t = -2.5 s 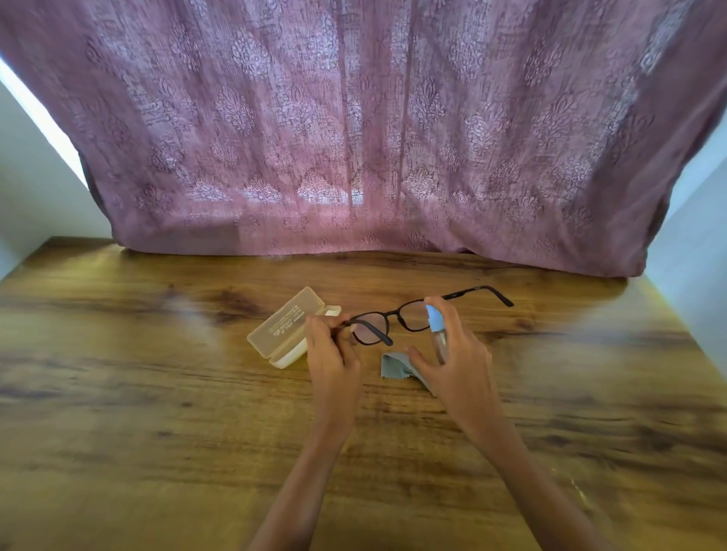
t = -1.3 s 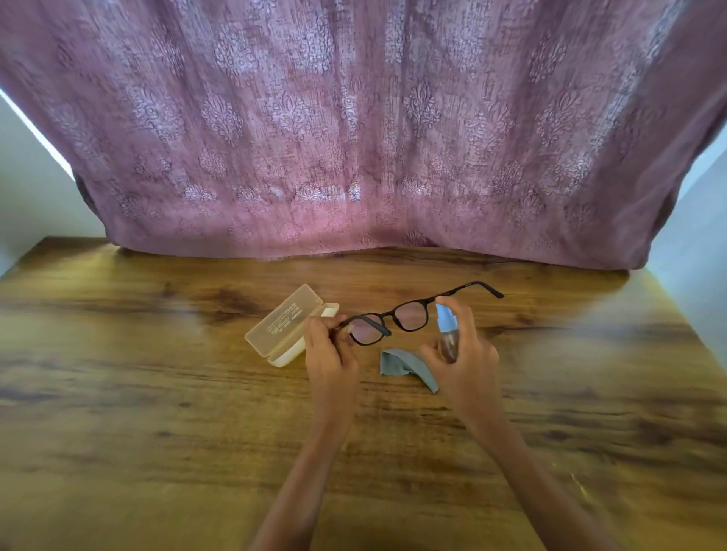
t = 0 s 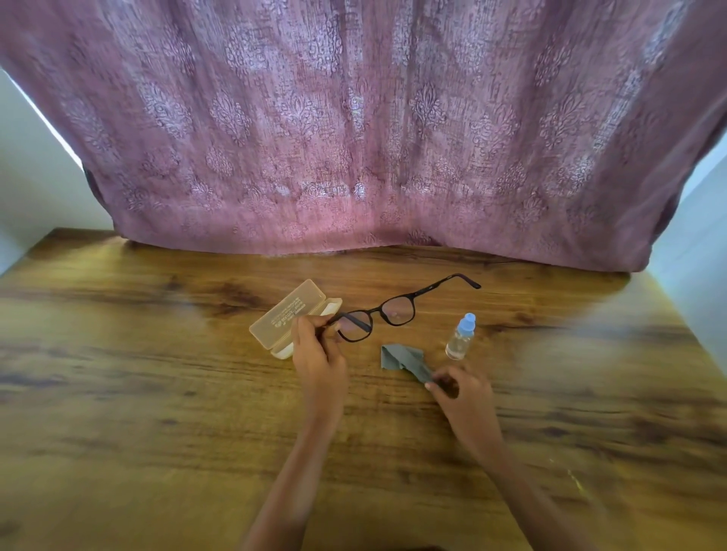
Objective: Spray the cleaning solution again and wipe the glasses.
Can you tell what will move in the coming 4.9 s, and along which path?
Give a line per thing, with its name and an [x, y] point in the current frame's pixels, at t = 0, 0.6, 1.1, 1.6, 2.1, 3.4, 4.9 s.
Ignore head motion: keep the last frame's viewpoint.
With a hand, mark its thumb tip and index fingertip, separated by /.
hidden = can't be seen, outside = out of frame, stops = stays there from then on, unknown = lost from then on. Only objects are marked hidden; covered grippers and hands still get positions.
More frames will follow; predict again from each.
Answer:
black-framed glasses: [377, 311] [377, 311] [363, 298] [346, 285] [341, 282] [333, 281] [326, 282]
grey-green cleaning cloth: [406, 361] [371, 368] [348, 354] [330, 344] [324, 357] [311, 347] [316, 345]
left hand: [323, 329]/[335, 322] [319, 332]/[328, 327] [308, 321]/[320, 310] [289, 319]/[301, 306] [290, 316]/[302, 310] [283, 312]/[293, 309] [279, 311]/[289, 306]
right hand: [423, 387]/[430, 380] [382, 323]/[385, 318] [361, 317]/[367, 307] [343, 308]/[342, 295] [331, 310]/[332, 300] [312, 306]/[307, 298] [321, 301]/[321, 299]

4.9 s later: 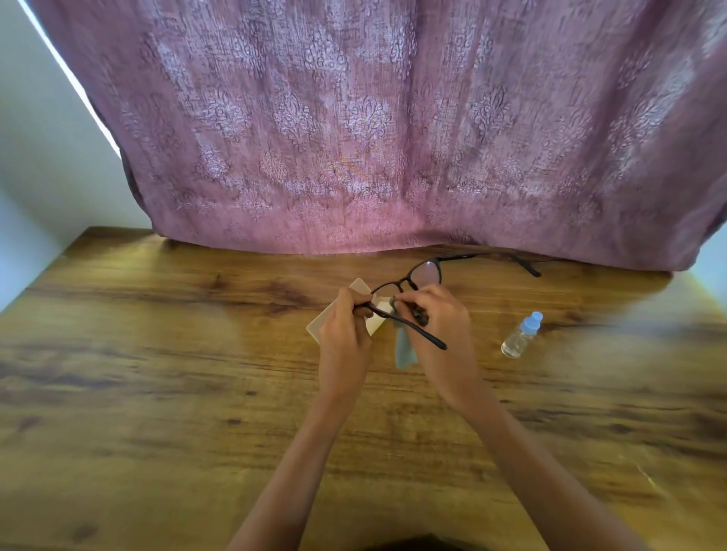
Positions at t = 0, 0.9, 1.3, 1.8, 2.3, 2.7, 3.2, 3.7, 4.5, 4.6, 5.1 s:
black-framed glasses: [406, 281] [407, 280] [409, 279] [403, 282] [397, 282] [404, 294] [390, 315] [391, 315] [396, 319] [395, 319] [390, 320]
grey-green cleaning cloth: [404, 344] [407, 348] [404, 345] [406, 346] [416, 338] [431, 330] [422, 342] [419, 343] [421, 346] [420, 357] [424, 353]
left hand: [356, 309]/[370, 305] [356, 312]/[372, 307] [356, 311]/[373, 307] [351, 312]/[366, 308] [344, 313]/[359, 307] [354, 320]/[373, 314] [375, 302]/[383, 315] [392, 314]/[394, 325] [394, 316]/[396, 329] [393, 315]/[395, 328] [388, 315]/[392, 328]
right hand: [400, 300]/[398, 298] [400, 295]/[395, 290] [399, 292]/[396, 286] [398, 301]/[395, 298] [421, 287]/[422, 282] [434, 288]/[434, 283] [420, 302]/[421, 298] [416, 306]/[418, 300] [415, 306]/[412, 299] [407, 313]/[403, 305] [420, 314]/[415, 307]

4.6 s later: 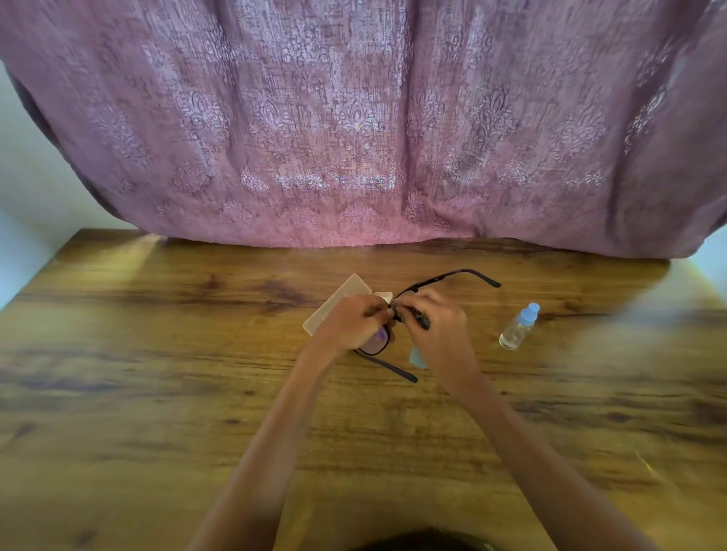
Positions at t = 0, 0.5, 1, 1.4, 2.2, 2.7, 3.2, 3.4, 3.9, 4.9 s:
grey-green cleaning cloth: [417, 352] [422, 348] [416, 353] [408, 349] [404, 352] [414, 351] [410, 356] [414, 360] [428, 341] [432, 323]
left hand: [389, 310]/[392, 323] [384, 310]/[388, 323] [382, 312]/[387, 326] [384, 313]/[388, 325] [385, 313]/[390, 326] [385, 315]/[390, 328] [379, 301]/[383, 316] [378, 296]/[386, 307] [384, 278]/[380, 286] [419, 294]/[422, 292]
right hand: [404, 308]/[399, 300] [416, 308]/[411, 301] [414, 307]/[409, 301] [411, 306]/[405, 300] [400, 314]/[393, 306] [417, 310]/[413, 302] [415, 315]/[414, 304] [413, 319]/[402, 316] [435, 306]/[425, 301] [451, 295]/[444, 284]

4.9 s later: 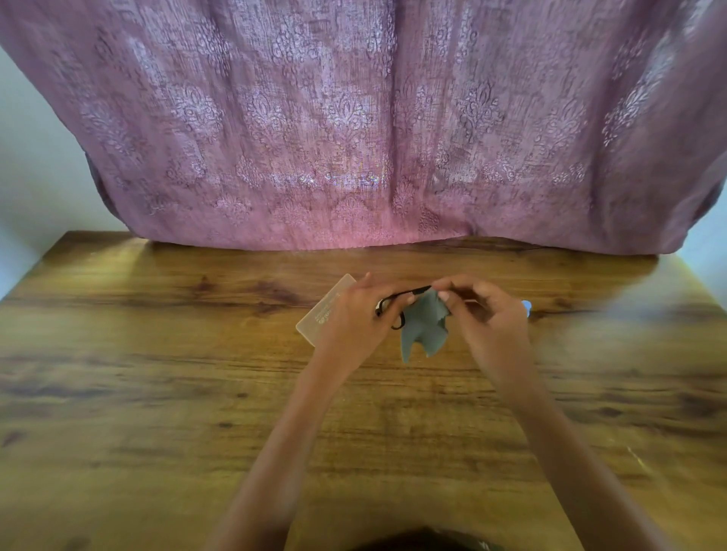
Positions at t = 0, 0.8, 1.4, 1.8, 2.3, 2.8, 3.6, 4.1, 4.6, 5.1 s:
black-framed glasses: [393, 308] [391, 301] [394, 306] [383, 300] [365, 296] [392, 292] [415, 281] [430, 283] [423, 280] [420, 277]
grey-green cleaning cloth: [424, 323] [443, 311] [422, 318] [442, 304] [465, 306] [404, 333] [426, 312] [441, 320] [412, 329] [405, 331]
left hand: [411, 293]/[414, 291] [403, 294]/[405, 291] [411, 296]/[414, 294] [394, 293]/[395, 290] [366, 275]/[369, 274] [396, 258]/[398, 272] [387, 322]/[399, 313] [402, 301]/[405, 305] [413, 298]/[415, 299] [419, 288]/[419, 293]
right hand: [442, 294]/[435, 283] [461, 291]/[449, 286] [429, 295]/[418, 278] [455, 289]/[447, 278] [469, 289]/[469, 276] [404, 307]/[406, 293] [446, 273]/[440, 269] [442, 303]/[452, 293] [430, 304]/[422, 305] [413, 307]/[412, 304]

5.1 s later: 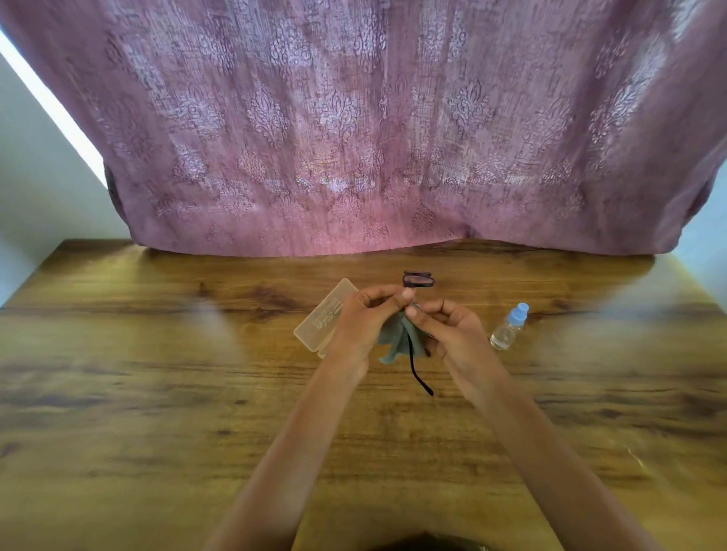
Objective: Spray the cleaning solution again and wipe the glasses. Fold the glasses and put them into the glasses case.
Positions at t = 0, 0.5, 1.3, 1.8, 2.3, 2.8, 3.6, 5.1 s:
black-framed glasses: [417, 282] [409, 268] [399, 231] [415, 248] [432, 315] [412, 336] [404, 336] [412, 322]
grey-green cleaning cloth: [402, 336] [403, 353] [423, 370] [433, 359] stops
left hand: [416, 292]/[416, 297] [412, 273]/[411, 277] [384, 260]/[383, 253] [379, 283]/[382, 277] [375, 320]/[389, 312] [370, 318]/[362, 305] [365, 327]/[363, 313] [315, 335]/[282, 320]
right hand: [410, 312]/[409, 308] [407, 332]/[409, 330] [432, 345]/[439, 342] [445, 301]/[448, 293] [467, 286]/[458, 280] [453, 322]/[452, 309] [439, 338]/[435, 319] [444, 323]/[445, 310]

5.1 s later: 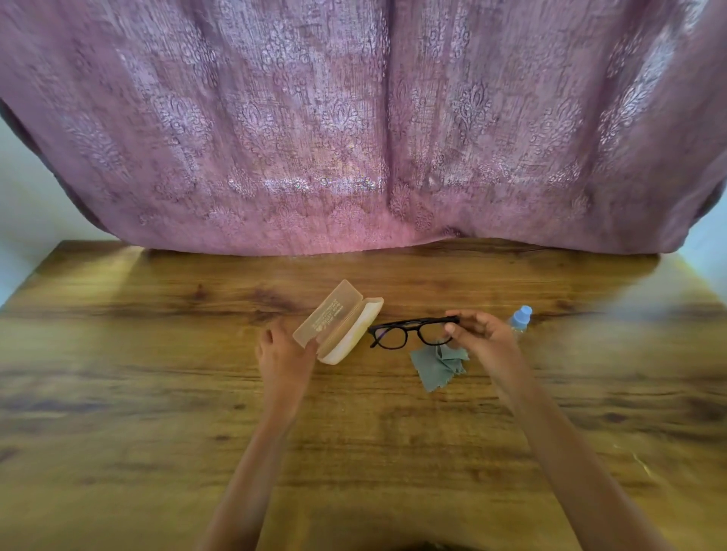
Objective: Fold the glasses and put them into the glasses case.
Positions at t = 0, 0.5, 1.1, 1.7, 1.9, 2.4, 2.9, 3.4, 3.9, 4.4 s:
black-framed glasses: [412, 329] [398, 321] [367, 329] [370, 334] [370, 327] stops
grey-green cleaning cloth: [437, 365] [437, 365] [437, 365] [437, 365] [437, 365] [438, 356] [427, 337] [419, 347] [406, 324] [403, 327]
translucent plastic glasses case: [338, 323] [360, 326] [371, 326] [372, 329] [373, 328] [372, 321] [367, 314] stops
left hand: [314, 339]/[281, 323] [312, 316]/[314, 312] [330, 308]/[331, 301] [331, 311]/[334, 300] [333, 310]/[333, 300] [336, 308]/[326, 296] [429, 333]/[428, 304] [423, 344]/[430, 346] [407, 321]/[417, 310] [404, 330]/[403, 314]
right hand: [446, 327]/[447, 313] [430, 318]/[433, 308] [395, 323]/[407, 320] [397, 335]/[409, 331] [421, 335]/[432, 327] [445, 337]/[447, 336] [431, 315]/[418, 310] [425, 307]/[408, 301] [436, 299]/[419, 307] [416, 333]/[416, 309]

